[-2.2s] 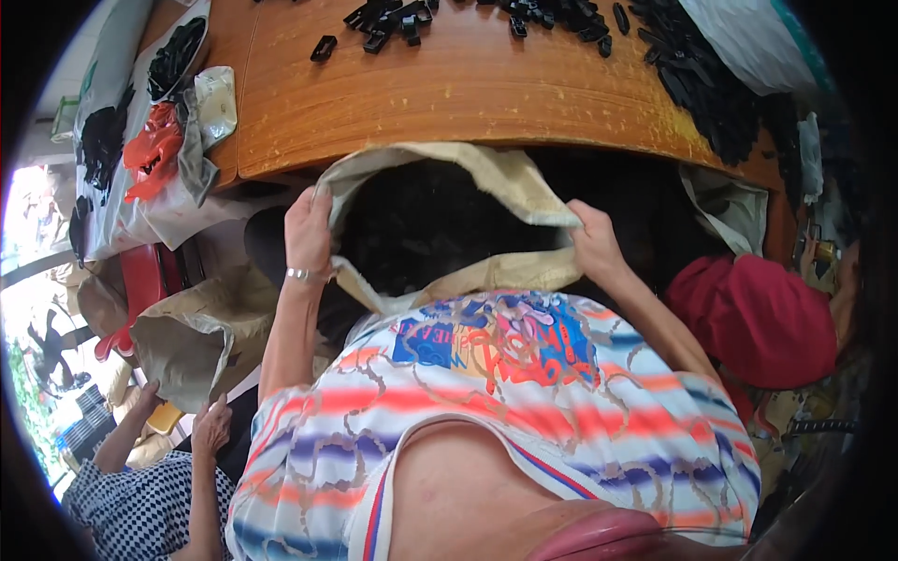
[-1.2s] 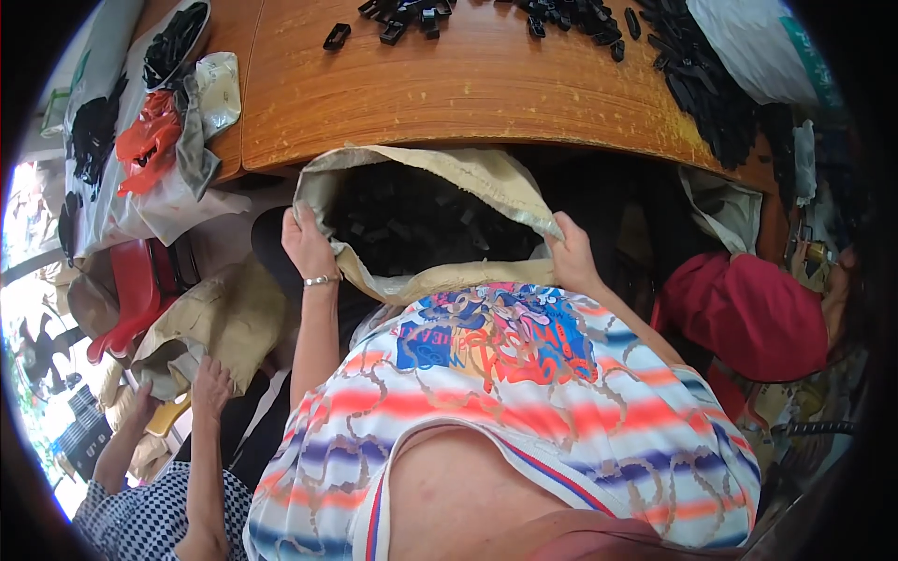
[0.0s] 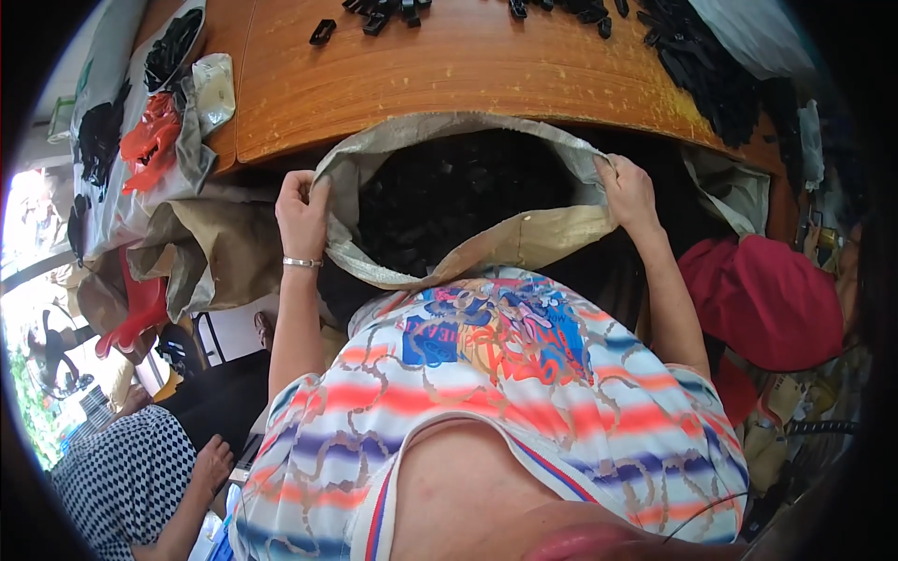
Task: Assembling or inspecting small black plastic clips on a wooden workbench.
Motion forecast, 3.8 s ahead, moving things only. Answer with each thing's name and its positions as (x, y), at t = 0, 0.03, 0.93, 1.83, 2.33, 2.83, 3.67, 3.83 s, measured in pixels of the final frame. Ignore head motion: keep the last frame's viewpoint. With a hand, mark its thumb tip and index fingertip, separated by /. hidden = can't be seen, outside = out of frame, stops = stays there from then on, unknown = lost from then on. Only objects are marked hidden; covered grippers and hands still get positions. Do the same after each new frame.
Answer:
black plastic clip frame: (323, 31) (323, 31) (331, 35) (432, 75) (429, 71) (437, 72) hidden hidden
black plastic clip insert: hidden hidden (518, 11) (499, 30) (441, 69) (445, 73) hidden hidden
left hand: (323, 177)/(318, 184) (321, 175)/(314, 180) (341, 38)/(327, 28) (411, 78)/(427, 53) (422, 85)/(422, 68) (429, 68)/(417, 67) (442, 64)/(442, 52) (444, 76)/(445, 62)
right hand: (596, 158)/(597, 165) (597, 155)/(600, 161) (514, 14)/(522, 0) (501, 32)/(502, 21) (450, 76)/(443, 63) (447, 80)/(442, 65) (532, 4)/outside outside

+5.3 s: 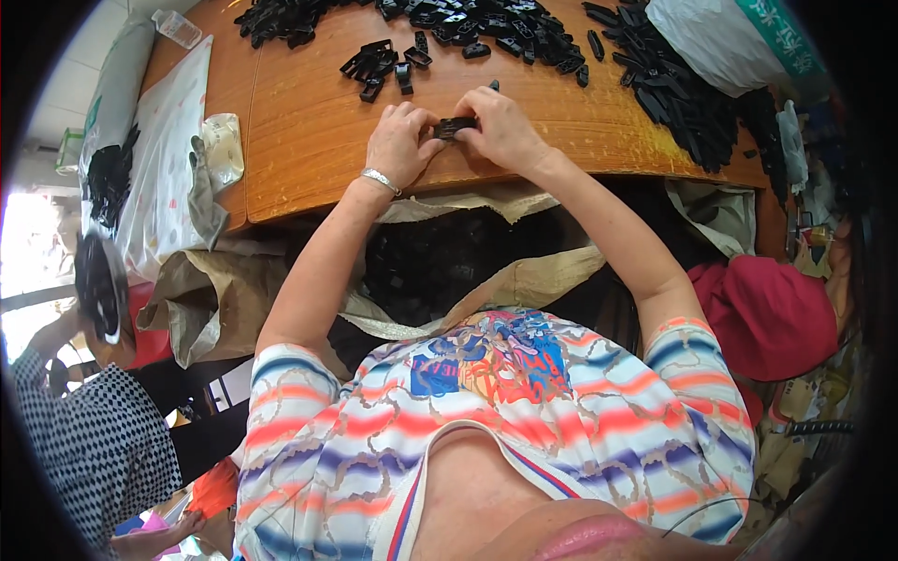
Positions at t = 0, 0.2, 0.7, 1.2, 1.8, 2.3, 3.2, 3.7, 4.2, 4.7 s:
black plastic clip frame: (446, 130) (445, 131) (460, 142) hidden hidden hidden hidden hidden hidden hidden
black plastic clip insert: (462, 123) (456, 127) (470, 141) hidden hidden hidden hidden hidden hidden hidden
black plastic clip insert: (492, 87) (492, 87) (492, 87) (492, 87) (492, 87) (485, 100) (446, 115) (455, 120) hidden hidden
black plastic clip frame: (404, 77) (404, 77) (404, 77) (404, 77) (430, 94) (447, 126) (432, 123) (451, 122) hidden hidden
black plastic clip frame: hidden hidden hidden hidden hidden (405, 89) (405, 89) (405, 89) (409, 89) (430, 111)
left hand: (438, 140)/(432, 123) (436, 141)/(430, 123) (441, 126)/(431, 131) (404, 66)/(396, 60) (429, 97)/(419, 77) (440, 132)/(443, 110) (432, 132)/(428, 111) (441, 121)/(430, 120) (423, 89)/(403, 80) (420, 122)/(420, 103)
right hand: (458, 130)/(462, 113) (456, 135)/(460, 118) (466, 154)/(470, 134) (480, 140)/(480, 132) (415, 104)/(425, 100) (485, 104)/(482, 93) (453, 116)/(448, 103) (454, 128)/(451, 115) (458, 259)/(452, 241) (477, 61)/(467, 46)

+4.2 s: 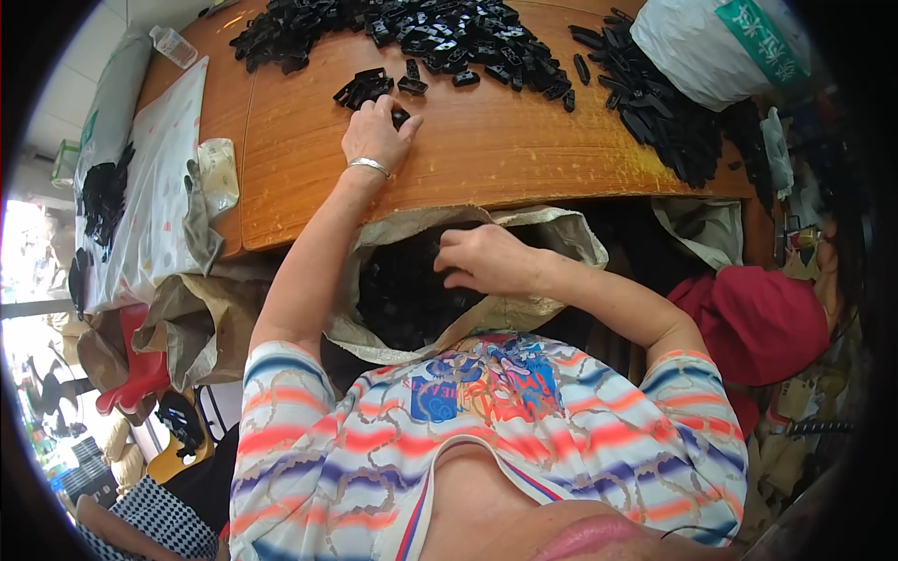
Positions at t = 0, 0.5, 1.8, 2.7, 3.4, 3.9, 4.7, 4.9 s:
black plastic clip frame: (400, 118) (421, 140) (416, 137) hidden hidden hidden hidden hidden
black plastic clip insert: (466, 79) (460, 82) (426, 134) hidden hidden hidden hidden hidden
black plastic clip frame: hidden hidden hidden (374, 112) (409, 126) (404, 123) (411, 127) (422, 132)
black plastic clip insert: hidden hidden hidden hidden (411, 49) (415, 118) (428, 128) (432, 130)
left hand: (414, 117)/(394, 108) (411, 150)/(411, 132) (411, 146)/(404, 134) (374, 120)/(360, 117) (400, 128)/(394, 112) (401, 132)/(392, 119) (405, 125)/(394, 125) (384, 114)/(384, 117)
right hand: (451, 286)/(445, 269) (466, 88)/(456, 73) (430, 138)/(423, 128) (439, 230)/(437, 218) (420, 65)/(417, 64) (412, 125)/(412, 112) (413, 130)/(413, 121) (429, 138)/(426, 124)

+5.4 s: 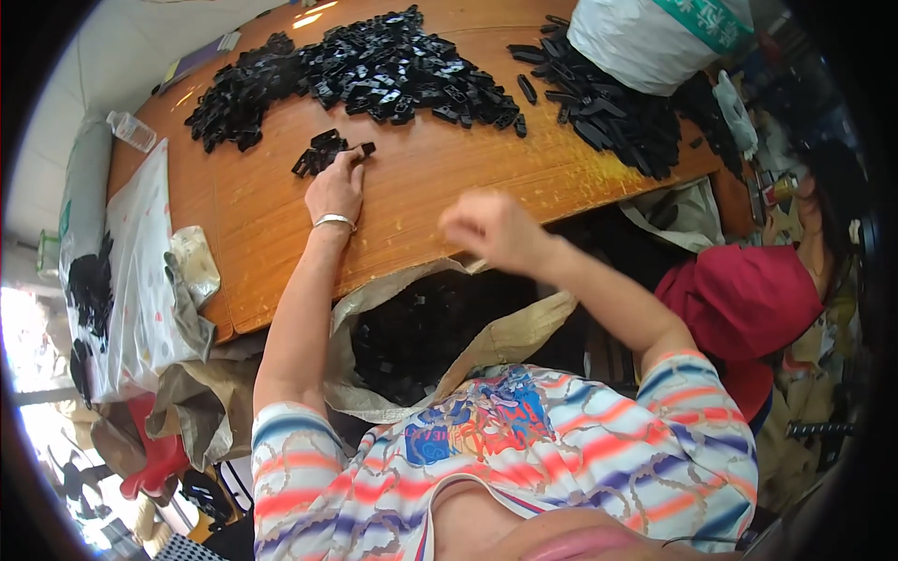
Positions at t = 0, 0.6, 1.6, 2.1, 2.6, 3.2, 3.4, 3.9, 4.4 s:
black plastic clip frame: (362, 150) (380, 167) (383, 172) (372, 175) (382, 170) hidden hidden hidden hidden
black plastic clip insert: hidden (442, 114) (419, 166) (382, 169) (389, 166) hidden hidden hidden hidden
left hand: (361, 165)/(353, 153) (376, 178)/(368, 168) (386, 181)/(370, 166) (382, 181)/(369, 168) (379, 176)/(372, 168) (378, 176)/(368, 176) (374, 176)/(366, 176) (379, 187)/(369, 175) (423, 343)/(426, 316)
right hand: (451, 235)/(450, 229) (454, 112)/(450, 109) (427, 174)/(425, 158) (387, 178)/(388, 164) (390, 174)/(393, 161) (500, 207)/(495, 193) (625, 285)/(624, 278) (610, 334)/(607, 333) (548, 137)/(531, 117)

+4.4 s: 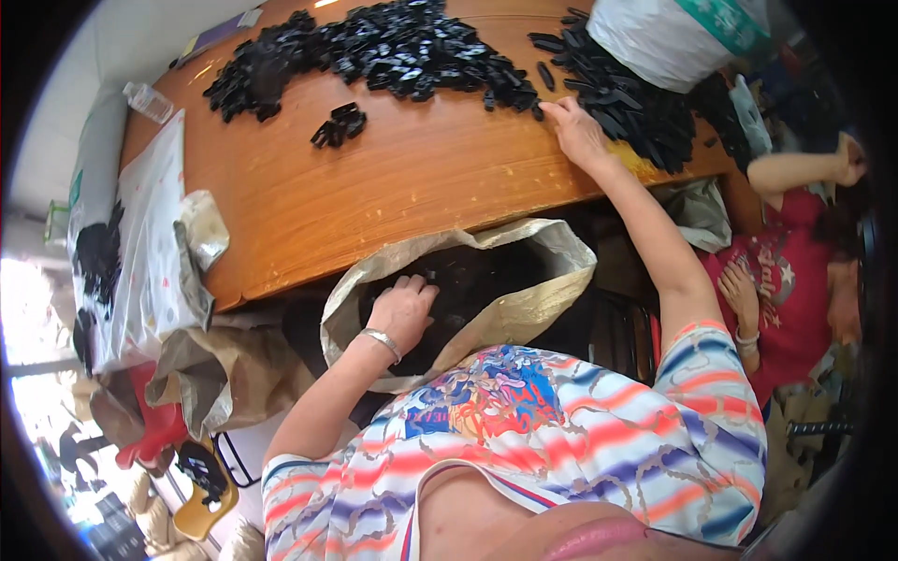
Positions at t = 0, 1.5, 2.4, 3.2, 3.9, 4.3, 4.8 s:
black plastic clip insert: (537, 111) (466, 136) (415, 172) hidden hidden hidden hidden
black plastic clip frame: hidden hidden hidden (376, 137) (436, 180) (431, 176) (426, 175)
black plastic clip insert: hidden hidden hidden hidden (492, 128) (461, 151) (436, 170)
left hand: (429, 319)/(433, 293) (393, 186)/(386, 169) (399, 173)/(386, 175) (374, 150)/(363, 148) (435, 195)/(435, 167) (418, 185)/(421, 167) (423, 186)/(419, 169)
right hand: (560, 123)/(544, 103) (469, 145)/(471, 133) (412, 182)/(407, 167) (484, 153)/(481, 147) (491, 135)/(499, 121) (464, 157)/(470, 144) (437, 177)/(437, 161)

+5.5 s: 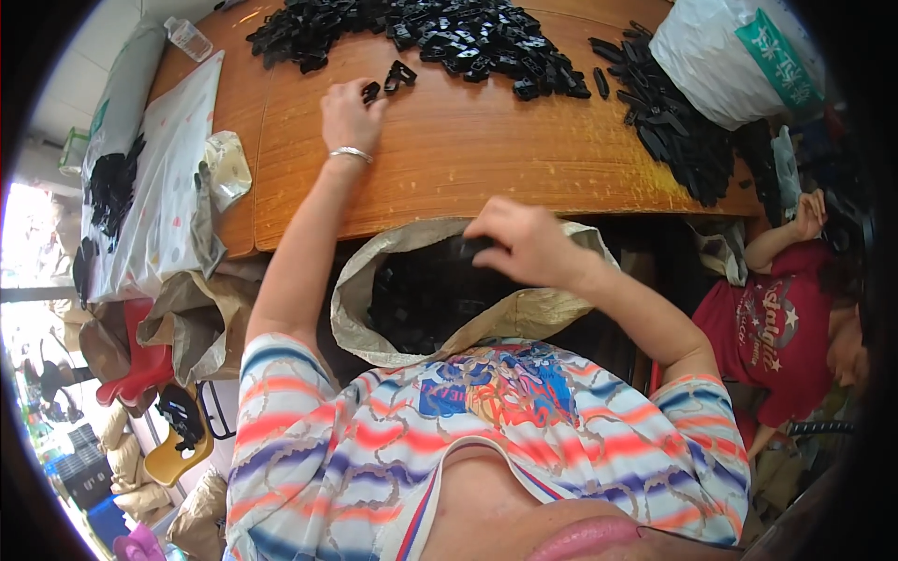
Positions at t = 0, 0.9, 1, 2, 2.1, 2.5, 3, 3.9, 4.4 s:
black plastic clip frame: (369, 93) (447, 147) (449, 146) (434, 146) (435, 144) (448, 145) (464, 160) hidden hidden
black plastic clip insert: hidden (515, 97) (513, 104) (445, 144) (447, 140) (453, 143) (472, 158) hidden hidden
black plastic clip frame: hidden (404, 73) (404, 73) (404, 73) (404, 73) (404, 73) (404, 73) (438, 139) (443, 149)
black plastic clip insert: hidden hidden hidden (521, 84) (521, 84) (521, 84) (521, 84) (517, 78) (500, 124)
left hand: (382, 99)/(366, 82) (438, 158)/(436, 136) (439, 157)/(436, 136) (441, 156)/(433, 139) (438, 157)/(432, 140) (436, 150)/(432, 140) (435, 136)/(428, 132) (442, 152)/(422, 116) (427, 159)/(433, 139)
right hand: (483, 259)/(476, 234) (515, 102)/(521, 89) (504, 105)/(518, 93) (450, 149)/(446, 133) (452, 148)/(448, 132) (449, 151)/(449, 139) (467, 169)/(464, 151) (521, 82)/(516, 71) (506, 125)/(506, 120)

